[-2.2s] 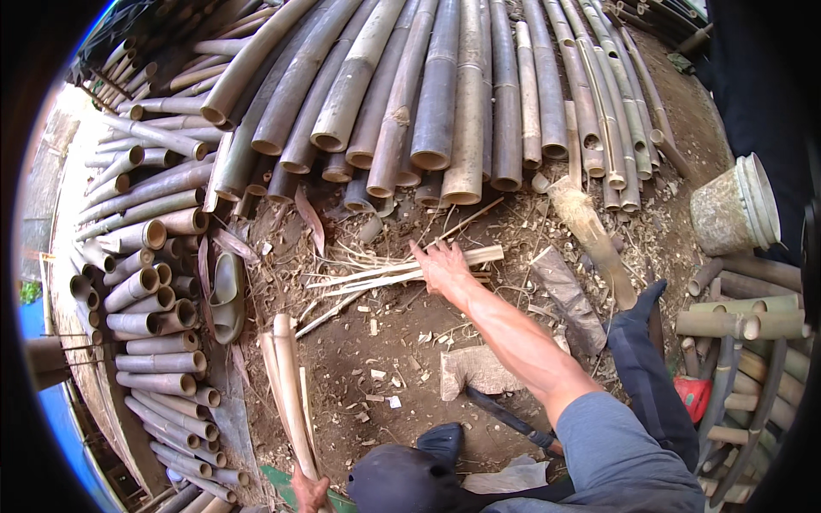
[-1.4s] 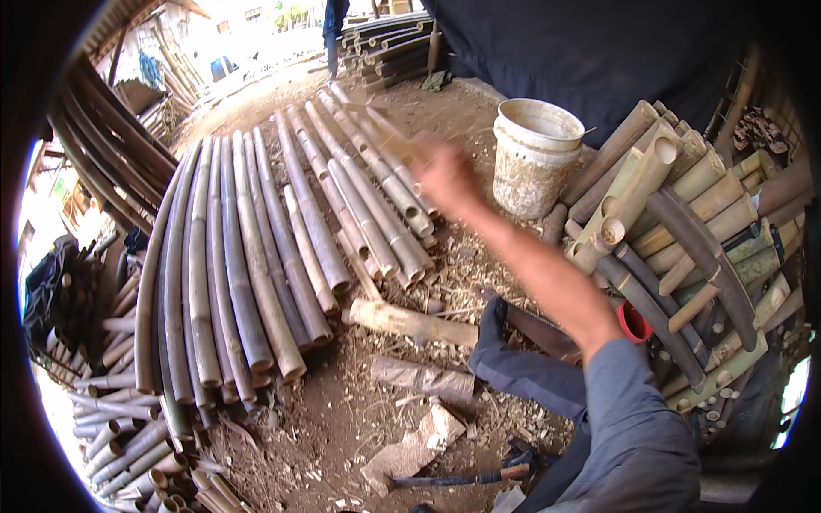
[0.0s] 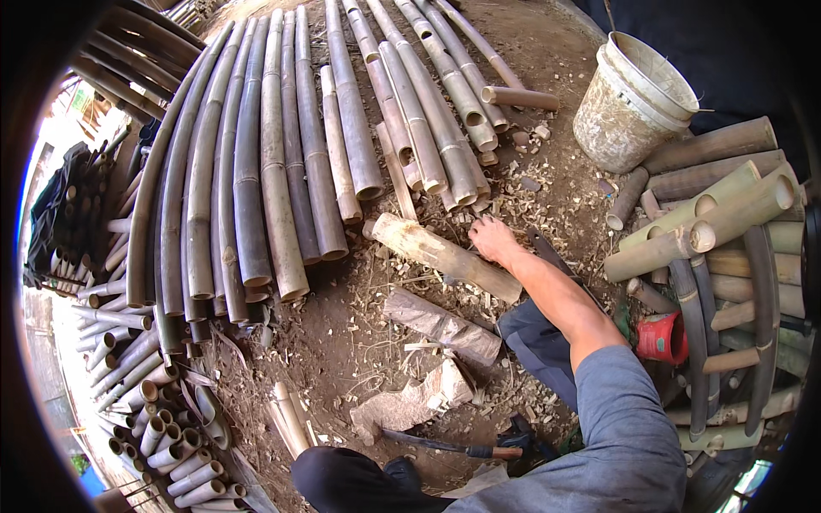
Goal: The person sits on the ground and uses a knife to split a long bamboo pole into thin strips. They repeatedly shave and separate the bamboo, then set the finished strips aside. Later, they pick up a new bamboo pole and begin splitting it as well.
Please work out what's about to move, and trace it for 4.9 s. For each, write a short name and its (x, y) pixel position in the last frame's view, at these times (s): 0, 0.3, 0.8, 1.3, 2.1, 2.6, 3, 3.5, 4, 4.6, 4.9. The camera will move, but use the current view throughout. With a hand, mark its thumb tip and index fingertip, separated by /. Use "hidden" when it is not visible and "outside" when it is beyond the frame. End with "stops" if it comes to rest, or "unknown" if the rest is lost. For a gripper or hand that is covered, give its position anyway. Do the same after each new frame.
bundle of long pale bamboo strips: (293, 430) (293, 430) (293, 430) (293, 373) (651, 417) (671, 335) (605, 282) stops
small handful of bamboo scraps: hidden (476, 236) (618, 116) (770, 100) hidden hidden hidden hidden hidden hidden hidden
machete with wooden handle: (455, 448) (455, 448) (455, 448) (455, 448) (455, 448) (455, 448) (455, 448) (455, 448) (451, 468) (529, 420) (534, 404)
short curved dark knife: (552, 254) (552, 254) (552, 254) (552, 254) (552, 254) (552, 254) (585, 348) (602, 463) hidden hidden hidden
left hand: (350, 496)/(331, 488) (352, 487)/(333, 477) (388, 451)/(367, 436) (426, 446)/(406, 422) outside/(728, 494) outside outside outside outside outside/(330, 506) (352, 502)/(340, 490)
right hand: (479, 241)/(472, 237) (476, 248)/(469, 245) (619, 139)/(615, 141) unknown

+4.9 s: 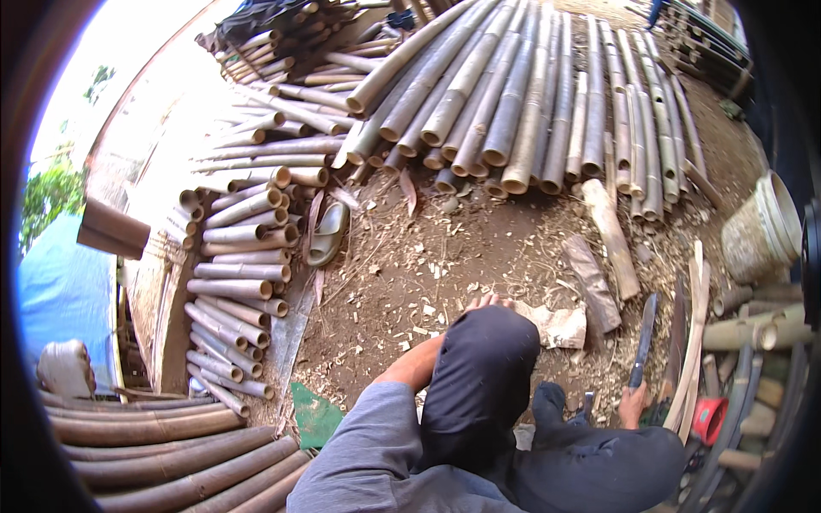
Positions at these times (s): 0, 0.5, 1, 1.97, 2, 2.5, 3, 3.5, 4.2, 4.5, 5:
machete with wooden handle: (643, 349) (645, 329) stops
flat irregular wood slab: (539, 323) (415, 253) (395, 203) stops
short brown wood block: (591, 282) (592, 279) (564, 297) (567, 311) stops
pale wooden club: (611, 237) (611, 237) (611, 237) (674, 307) stops
long grey bamboo pole: (595, 96) (595, 96) (595, 96) (595, 96) (595, 96) (595, 96) (578, 79) (605, 118) stops
left hand: (499, 318)/(496, 302) (457, 279)/(432, 267) (506, 287)/(498, 271) (532, 216)/(515, 200) (537, 211)/(519, 196) (536, 195)/(521, 182) (529, 189)/(512, 175) (529, 187)/(512, 175) (513, 193)/(497, 180) (502, 197)/(487, 185) (400, 104)/(397, 115)
right hand: (627, 389)/(641, 379) (614, 290)/(633, 267) (593, 290)/(618, 275) (679, 300)/(698, 287) (674, 288)/(693, 275) (592, 147)/(604, 134) (577, 134)/(596, 129) (546, 143)/(546, 125) (551, 142)/(554, 129) (532, 157)/(534, 144) (605, 310)/(621, 305)

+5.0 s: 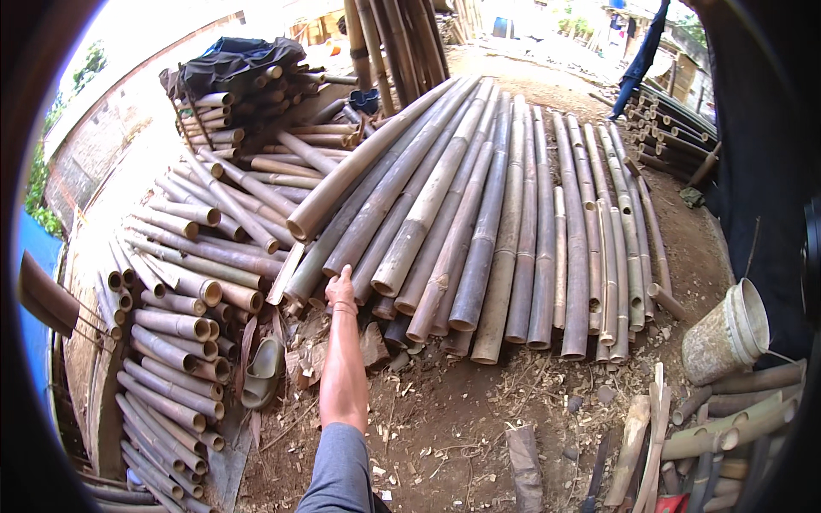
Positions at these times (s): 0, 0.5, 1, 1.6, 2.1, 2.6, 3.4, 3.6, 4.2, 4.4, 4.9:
long brown bamboo pole: (391, 183) (507, 215) (612, 355) (535, 411) outside outside outside outside outside outside (315, 436)
left hand: (361, 266)/(356, 275) (487, 324)/(489, 327) (582, 457)/(582, 456) outside outside outside outside/(508, 512) outside/(520, 509) outside/(532, 504) outside/(517, 505) outside
right hand: outside/(593, 512) (587, 474)/(595, 454) outside/(644, 504) outside outside outside outside/(592, 508) outside/(599, 507) outside outside outside

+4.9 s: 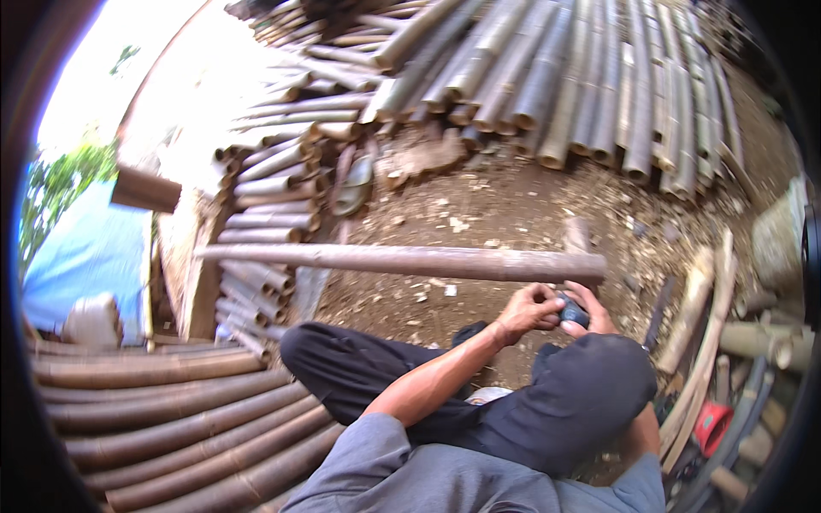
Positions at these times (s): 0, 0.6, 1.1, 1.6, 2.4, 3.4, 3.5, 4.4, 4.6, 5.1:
tape measure with green blade: (572, 312) (593, 366) (528, 335) (511, 348) (524, 291) (615, 259) (623, 305) (494, 395) (520, 387) hidden
long brown bamboo pole: (410, 262) (410, 262) (410, 262) (410, 262) (410, 262) (410, 262) (410, 262) (410, 262) (410, 262) (346, 255)
left hand: (563, 301)/(557, 305) (273, 250)/(275, 253) (340, 278)/(349, 286) (268, 274)/(268, 273) (296, 264)/(297, 271) (343, 225)/(345, 230) (358, 227)/(360, 231) (313, 282)/(325, 288) (426, 294)/(436, 309) (384, 269)/(389, 248)
right hand: (568, 327)/(571, 287) (630, 362)/(631, 336) (544, 339)/(542, 295) (541, 350)/(540, 329) (524, 297)/(519, 258) (620, 268)/(617, 241) (620, 320)/(617, 286) (532, 390)/(542, 352) (560, 385)/(576, 348) (536, 371)/(549, 332)

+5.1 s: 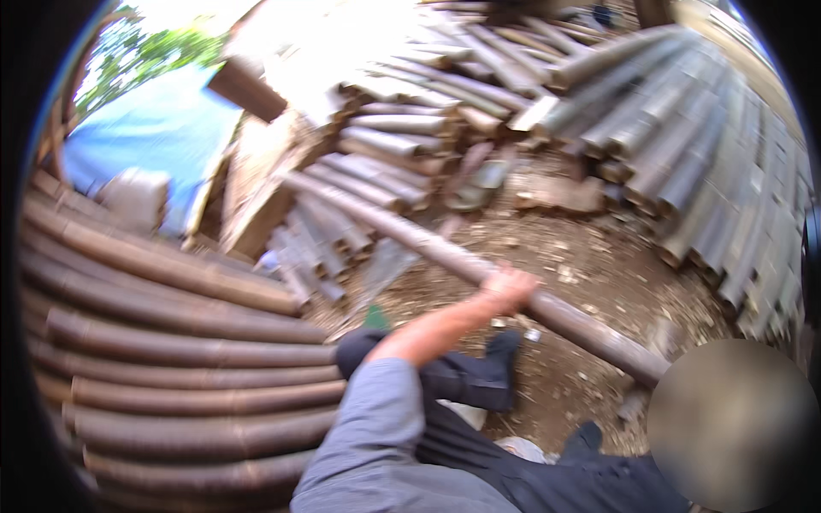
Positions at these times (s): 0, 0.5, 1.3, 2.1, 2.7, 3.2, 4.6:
short brown wood block: (652, 368) (652, 368) (652, 368) (652, 368) (652, 368) (652, 368) (622, 329)
long brown bamboo pole: (477, 271) (601, 304) (535, 308) (491, 358) (491, 325) (440, 293) (493, 273)
left hand: (515, 303)/(527, 283) (668, 345)/(686, 324) (539, 330)/(558, 302) (558, 376)/(559, 356) (543, 378)/(578, 336) (377, 299)/(397, 278) (561, 307)/(581, 279)
right hand: (610, 445)/(631, 414) (650, 354)/(644, 333) (766, 338)/(756, 333) (733, 361)/(727, 362) (695, 389)/(729, 378) (656, 433)/(677, 408) (631, 359)/(649, 360)

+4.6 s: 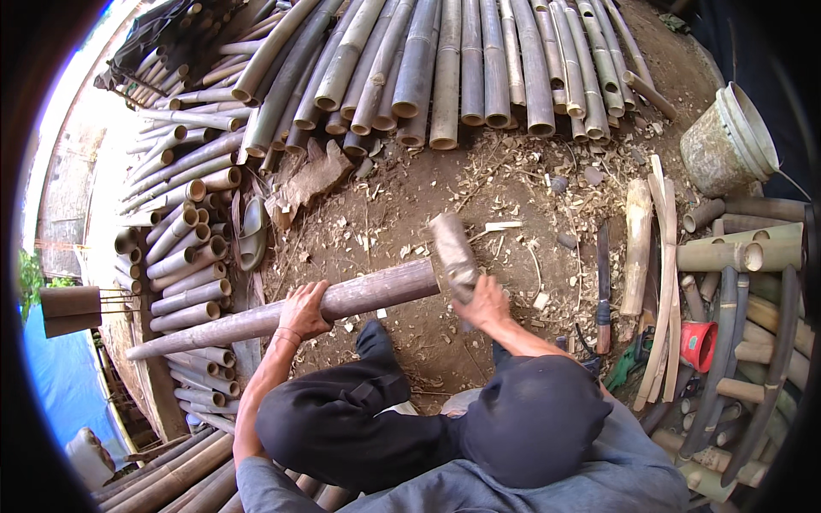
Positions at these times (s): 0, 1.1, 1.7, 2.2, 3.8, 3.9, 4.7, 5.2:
machete with wooden handle: (603, 285) (583, 273) (413, 274) (393, 267) (417, 275) (412, 273) (367, 267) (394, 275)
short brown wood block: (455, 260) (448, 304) stops
long brown bamboo pole: (295, 314) (312, 335) (314, 320) (317, 315) (312, 320) (312, 318) (310, 326) (307, 320)
left hand: (329, 323)/(328, 283) (358, 348)/(359, 309) (349, 332)/(347, 306) (351, 328)/(348, 304) (349, 319)/(343, 297) (348, 319)/(343, 298) (344, 339)/(338, 313) (343, 329)/(337, 306)
right hand: (458, 302)/(484, 284) (579, 329)/(586, 315) (453, 302)/(459, 289) (434, 295)/(440, 282) (449, 295)/(457, 288) (450, 296)/(458, 290) (410, 302)/(418, 288) (435, 293)/(443, 283)

